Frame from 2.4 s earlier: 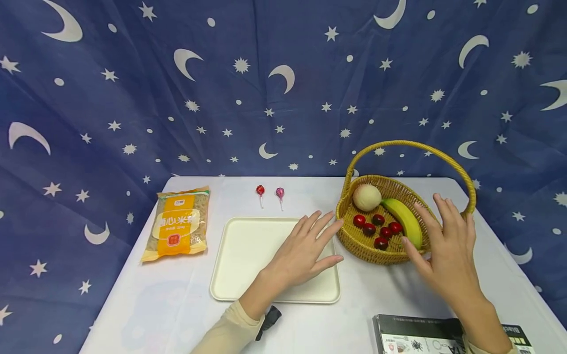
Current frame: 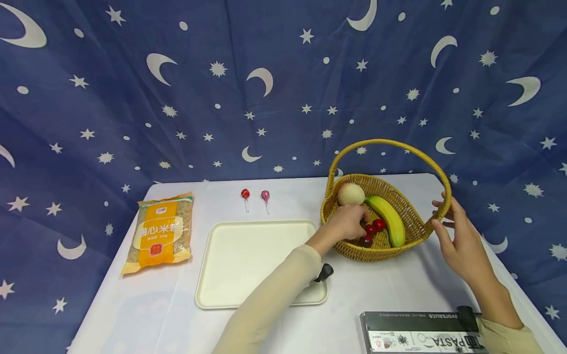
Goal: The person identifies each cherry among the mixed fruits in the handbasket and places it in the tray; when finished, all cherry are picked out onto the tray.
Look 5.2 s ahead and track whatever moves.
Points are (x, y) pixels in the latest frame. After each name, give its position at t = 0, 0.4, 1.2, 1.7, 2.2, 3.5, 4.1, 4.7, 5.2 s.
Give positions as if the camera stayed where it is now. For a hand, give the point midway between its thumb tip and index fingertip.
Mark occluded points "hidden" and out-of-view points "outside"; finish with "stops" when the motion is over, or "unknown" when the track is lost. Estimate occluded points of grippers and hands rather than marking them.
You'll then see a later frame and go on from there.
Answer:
dark red cherry: hidden hidden (367, 217) (368, 214) (365, 215) (275, 220) (234, 234) (231, 244) (232, 245)
left hand: (366, 227) (365, 231) (374, 223) (379, 219) (375, 218) (283, 223) (243, 234) (241, 245) (242, 245)

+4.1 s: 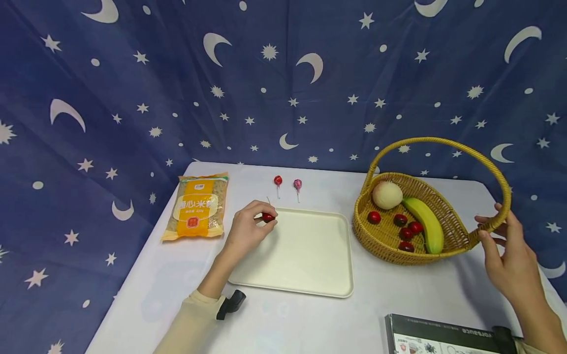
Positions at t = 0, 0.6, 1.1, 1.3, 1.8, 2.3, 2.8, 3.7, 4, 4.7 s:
dark red cherry: (268, 217) (262, 227) stops
dark red cherry: (406, 234) (406, 234) (406, 234) (406, 234) (406, 234) (406, 234) (406, 234) (406, 234) (406, 234) (416, 228)
left hand: (276, 218) (271, 229) (272, 230) (272, 227) (281, 224) (305, 219) (337, 217) (404, 224) (414, 229) (419, 235)

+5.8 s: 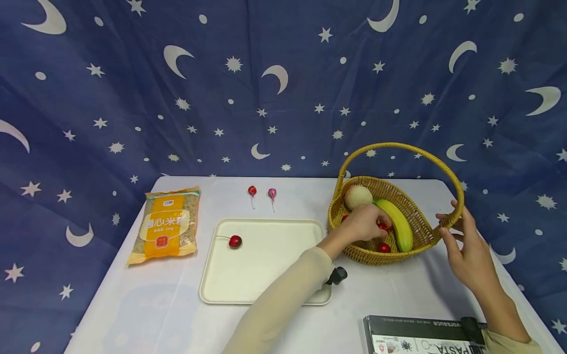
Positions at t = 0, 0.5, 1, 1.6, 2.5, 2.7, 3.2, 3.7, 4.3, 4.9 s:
dark red cherry: (382, 224) (382, 219) (376, 215) (354, 214) (301, 217) (292, 218) (268, 218) (262, 219) (258, 226) (256, 235)
left hand: (388, 231) (387, 220) (381, 216) (359, 216) (306, 218) (297, 218) (274, 219) (267, 218) (263, 227) (261, 237)

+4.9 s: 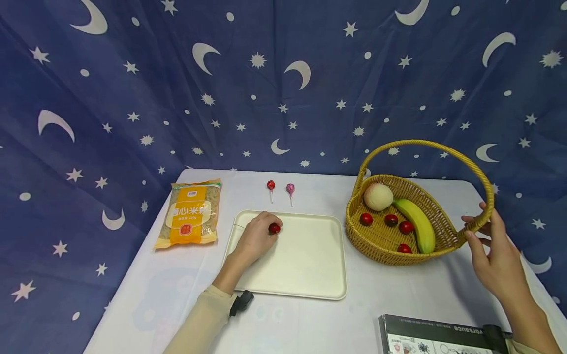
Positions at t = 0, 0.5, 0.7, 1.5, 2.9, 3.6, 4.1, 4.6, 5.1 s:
left hand: (278, 231) (276, 229) (278, 226) (303, 216) (380, 218) (415, 232) (420, 239) (416, 247) (409, 249)

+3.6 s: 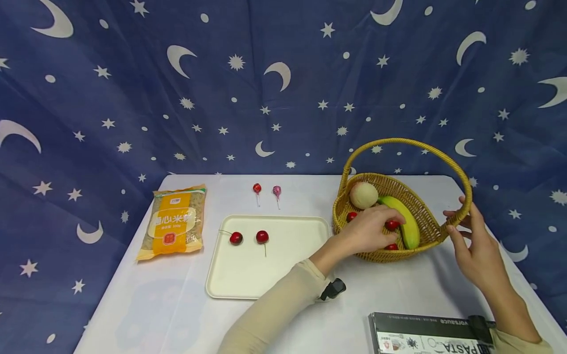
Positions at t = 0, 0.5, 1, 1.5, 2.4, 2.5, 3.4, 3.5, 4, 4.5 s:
red cherry: (391, 247) (391, 247) hidden hidden (394, 240) (394, 238) (387, 224) (386, 223) (377, 221) (351, 218)
left hand: (399, 229) (404, 236) (402, 243) (395, 246) (395, 239) (394, 238) (387, 224) (384, 223) (378, 221) (352, 217)

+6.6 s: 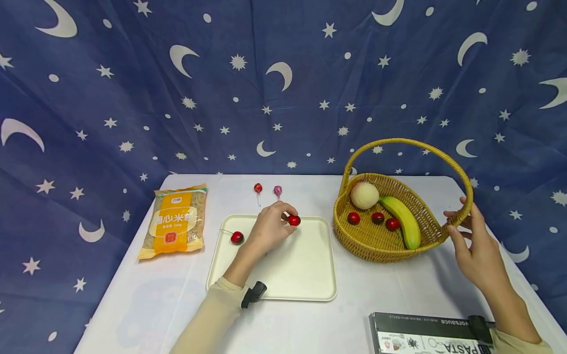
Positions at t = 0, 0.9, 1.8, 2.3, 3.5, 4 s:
red cherry: (293, 220) (291, 234) hidden hidden hidden (291, 233)
left hand: (295, 222) (294, 233) (325, 216) (345, 210) (370, 214) (375, 218)

